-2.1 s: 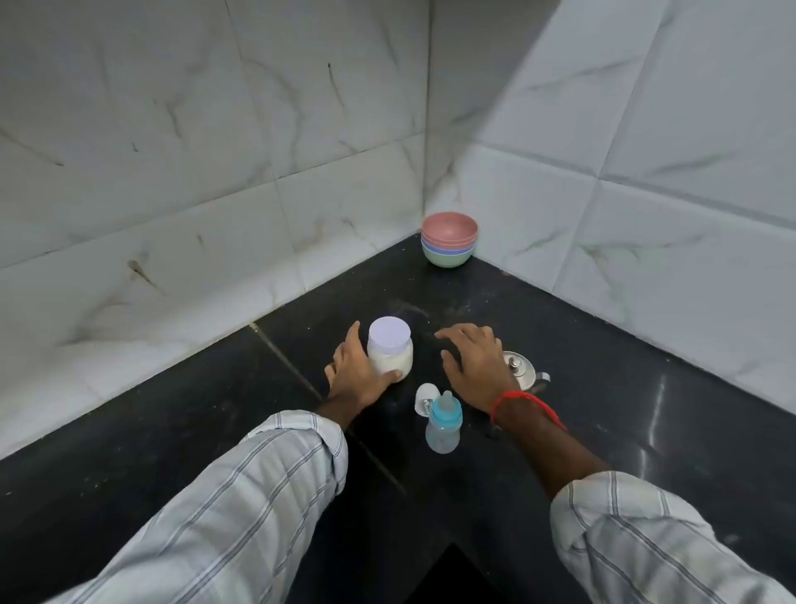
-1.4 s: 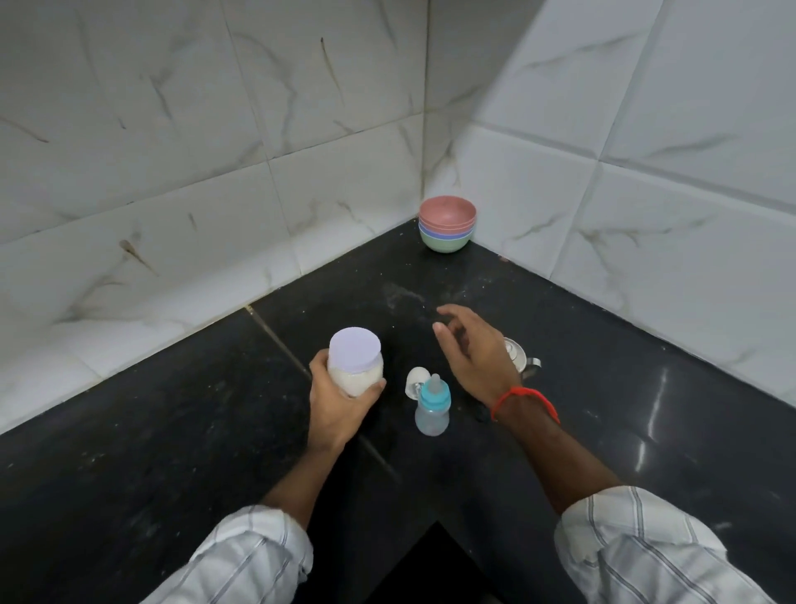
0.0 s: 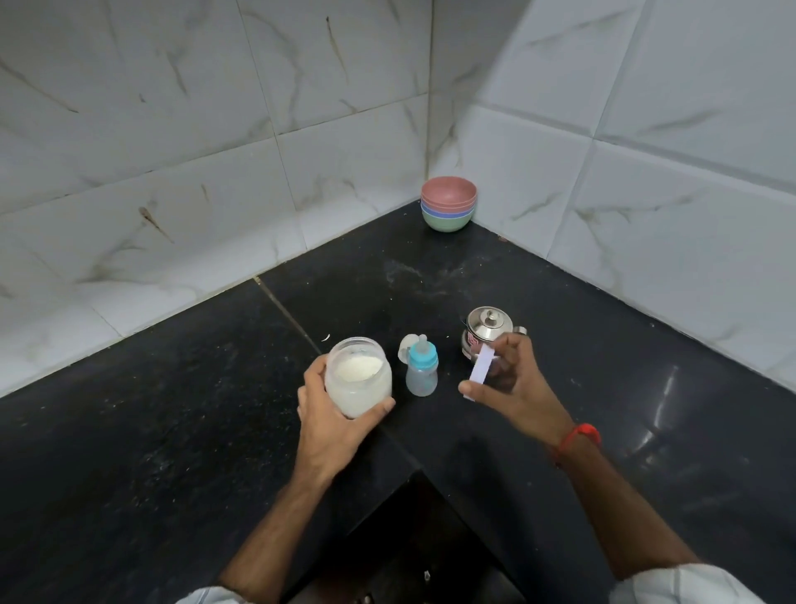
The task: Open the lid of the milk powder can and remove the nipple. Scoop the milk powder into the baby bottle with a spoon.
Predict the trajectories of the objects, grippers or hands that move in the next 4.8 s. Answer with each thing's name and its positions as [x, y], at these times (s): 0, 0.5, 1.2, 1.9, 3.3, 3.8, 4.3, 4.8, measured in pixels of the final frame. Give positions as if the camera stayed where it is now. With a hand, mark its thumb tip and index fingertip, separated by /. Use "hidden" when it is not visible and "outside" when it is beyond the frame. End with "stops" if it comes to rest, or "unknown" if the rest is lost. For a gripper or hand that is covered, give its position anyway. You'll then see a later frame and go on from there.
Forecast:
glass jar of milk powder: [358, 380] [363, 394] stops
lavender jar lid: [481, 367] [454, 403] [445, 418] stops
clear baby bottle: [422, 379] [422, 379] [419, 379] [433, 415] [392, 424] [340, 442] [322, 444] [327, 451]
teal nipple ring: [423, 355] [423, 355] [424, 355] [443, 380] [457, 340] [441, 379] stops
translucent bottle cap: [408, 347] [408, 347] [408, 347] [408, 347] [408, 347] [408, 347] [411, 349] [409, 320]
left hand: [393, 409]/[336, 356] [390, 420]/[344, 374] [395, 405]/[353, 358] [453, 413]/[432, 383] [414, 441]/[389, 404] [365, 452]/[335, 421] [349, 451]/[320, 424] [358, 470]/[293, 405]
right hand: [461, 390]/[488, 348] [439, 423]/[460, 372] [408, 367]/[425, 343] [415, 384]/[448, 378] [453, 362]/[441, 329] [444, 397]/[434, 364] [409, 358]/[407, 326] [424, 313]/[421, 317]

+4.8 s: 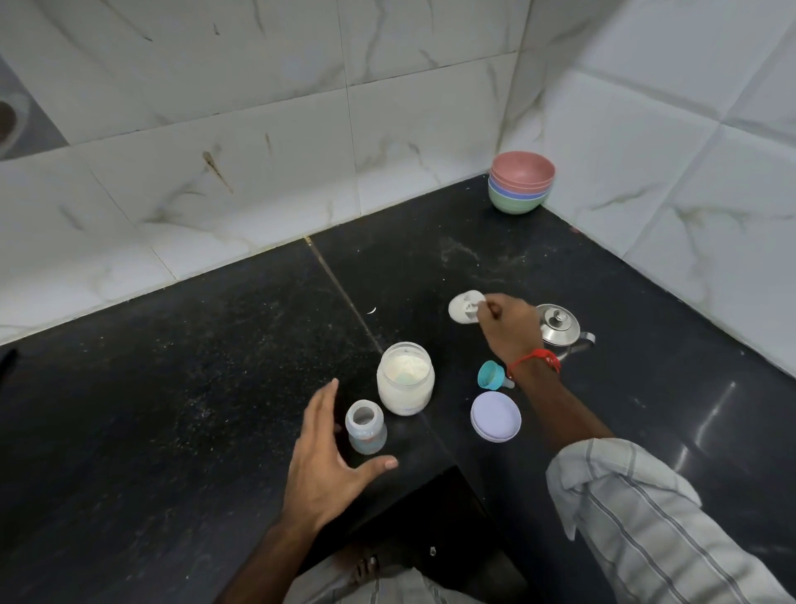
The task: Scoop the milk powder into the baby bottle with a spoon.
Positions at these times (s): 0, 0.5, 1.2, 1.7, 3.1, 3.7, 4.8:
translucent bottle cap: [466, 308] [392, 336] [348, 367] [351, 371] [354, 367] [353, 369] [368, 365]
small pale green spoon: hidden hidden hidden [413, 360] [411, 356] hidden [387, 345]
left hand: [397, 459]/[337, 379] [410, 357]/[387, 313] [369, 380]/[343, 351] [372, 385]/[349, 354] [373, 382]/[347, 354] [372, 382]/[346, 355] [384, 377]/[359, 347]
right hand: [485, 303]/[480, 306] [406, 317]/[405, 329] [409, 378]/[396, 381] [414, 353]/[405, 346] [427, 354]/[428, 350] [399, 360]/[397, 352] [415, 343]/[411, 333]

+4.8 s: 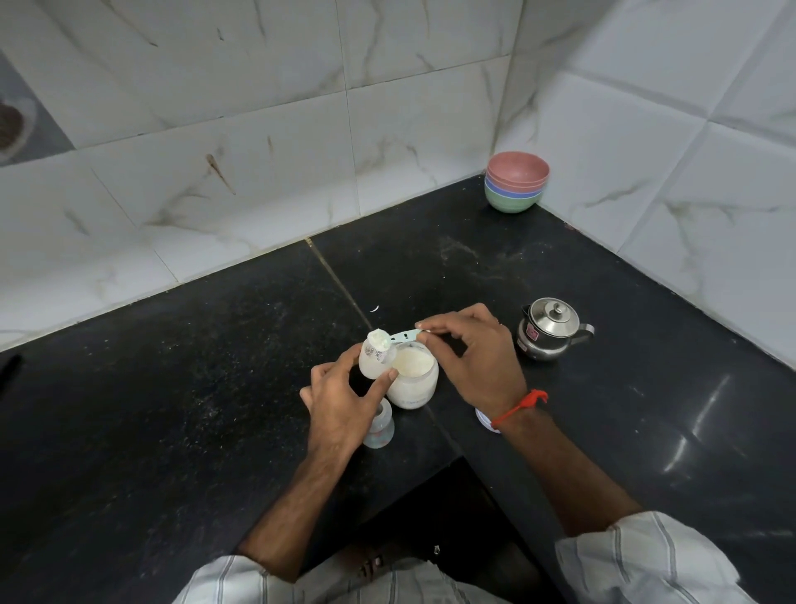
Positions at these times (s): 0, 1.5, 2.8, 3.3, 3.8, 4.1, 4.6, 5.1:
clear baby bottle: [379, 426] [379, 426] [379, 426] [379, 426] [374, 418] [381, 418] [394, 416] [414, 417]
translucent bottle cap: [377, 357] [382, 355] [391, 362] [415, 354] [450, 348] [453, 351] [460, 356] [462, 354]
small pale green spoon: [396, 338] [404, 343] hidden hidden [429, 364] stops
left hand: [393, 370]/[367, 342] [400, 367]/[375, 340] [399, 384]/[383, 349] [428, 402]/[386, 334] [396, 426]/[373, 388] [402, 424]/[380, 391] [414, 424]/[394, 390] [438, 431]/[412, 390]
right hand: [423, 335]/[419, 325] [438, 342]/[433, 335] [388, 384]/[390, 342] [410, 375]/[417, 328] [438, 370]/[454, 325] [446, 370]/[454, 367] [450, 372]/[456, 371] [455, 369]/[471, 368]

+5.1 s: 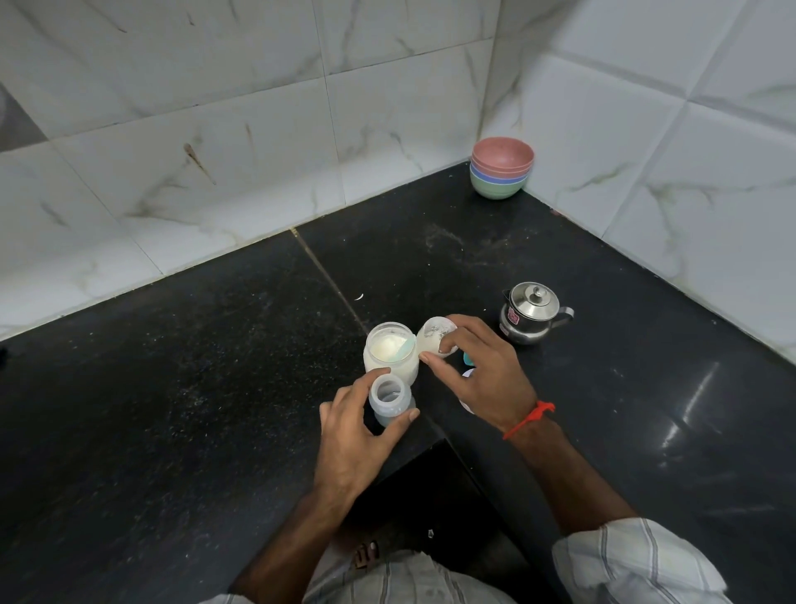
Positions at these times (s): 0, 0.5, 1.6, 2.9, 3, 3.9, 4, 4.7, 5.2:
clear baby bottle: [391, 400] [421, 382] [457, 379] [457, 373] [458, 372] [460, 374] [461, 374] [462, 372] [465, 368]
translucent bottle cap: [437, 338] [456, 339] [476, 338] [473, 329] [475, 327] [478, 333] [479, 333] [480, 331] [489, 322]
left hand: [415, 413]/[390, 374] [449, 397]/[421, 351] [483, 391]/[449, 345] [487, 380]/[452, 338] [488, 381]/[453, 339] [492, 385]/[458, 342] [492, 385]/[458, 342] [493, 382]/[462, 338] [494, 383]/[466, 337]
right hand: [429, 352]/[446, 351] [445, 362]/[460, 317] [469, 380]/[452, 338] [485, 356]/[454, 334] [489, 353]/[456, 331] [490, 352]/[471, 327] [486, 356]/[468, 331] [500, 354]/[473, 326] [503, 347]/[480, 323]

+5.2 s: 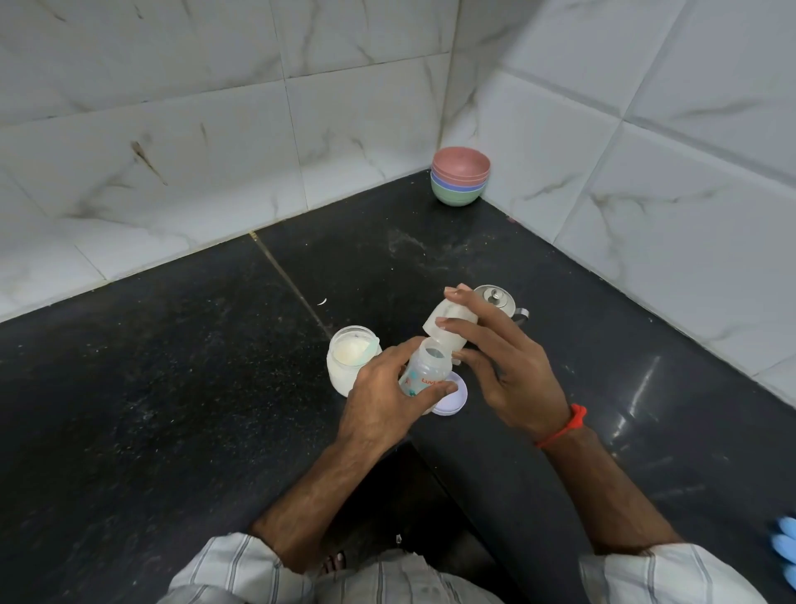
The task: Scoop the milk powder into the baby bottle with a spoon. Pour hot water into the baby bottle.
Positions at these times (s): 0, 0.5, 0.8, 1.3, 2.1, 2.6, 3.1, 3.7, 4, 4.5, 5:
clear baby bottle: [427, 367] [427, 362] [427, 369] [428, 364] [426, 366] [408, 375] [400, 387] [399, 391] [391, 394] [366, 411] [378, 398]
translucent bottle cap: [449, 323] [457, 319] [445, 328] [450, 321] [451, 319] [475, 347] [487, 397] [491, 405] stops
left hand: [455, 382]/[428, 338] [455, 377]/[427, 333] [455, 379]/[423, 337] [455, 377]/[425, 334] [453, 384]/[426, 339] [434, 391]/[408, 348] [426, 398]/[400, 353] [421, 402]/[393, 360] [412, 405]/[382, 361] [388, 423]/[369, 381] [399, 412]/[381, 373]
right hand: [463, 346]/[441, 323] [458, 347]/[463, 297] [460, 349]/[438, 321] [466, 344]/[445, 322] [459, 347]/[449, 310] [469, 374]/[480, 331] [477, 407]/[496, 395] [470, 414]/[498, 385] [478, 388]/[498, 365] [454, 335]/[469, 325] [487, 323]/[509, 295]

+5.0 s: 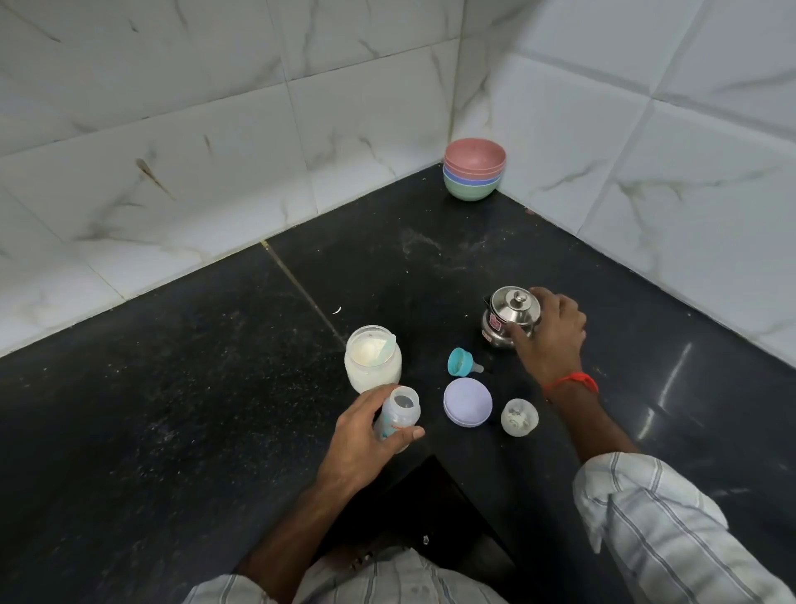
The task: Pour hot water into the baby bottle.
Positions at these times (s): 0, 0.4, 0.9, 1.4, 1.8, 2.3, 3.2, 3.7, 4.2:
clear baby bottle: [398, 415] [397, 388] [418, 398] [437, 386] [452, 373] [460, 381] [462, 395] [457, 398] [456, 399]
small steel kettle: [511, 316] [511, 316] [510, 316] [521, 323] [551, 320] [538, 366] [540, 378] stops
left hand: [421, 429]/[400, 387] [418, 400]/[397, 361] [437, 414]/[421, 367] [458, 401]/[446, 356] [476, 385]/[461, 346] [486, 397]/[462, 351] [487, 413]/[460, 360] [481, 416]/[453, 364] [480, 416]/[452, 366]
right hand: [510, 329]/[533, 298] [463, 354]/[460, 334] [533, 307]/[534, 320] [543, 319]/[547, 331] [585, 309]/[584, 324] [563, 342]/[577, 357] [539, 343]/[570, 357] stops

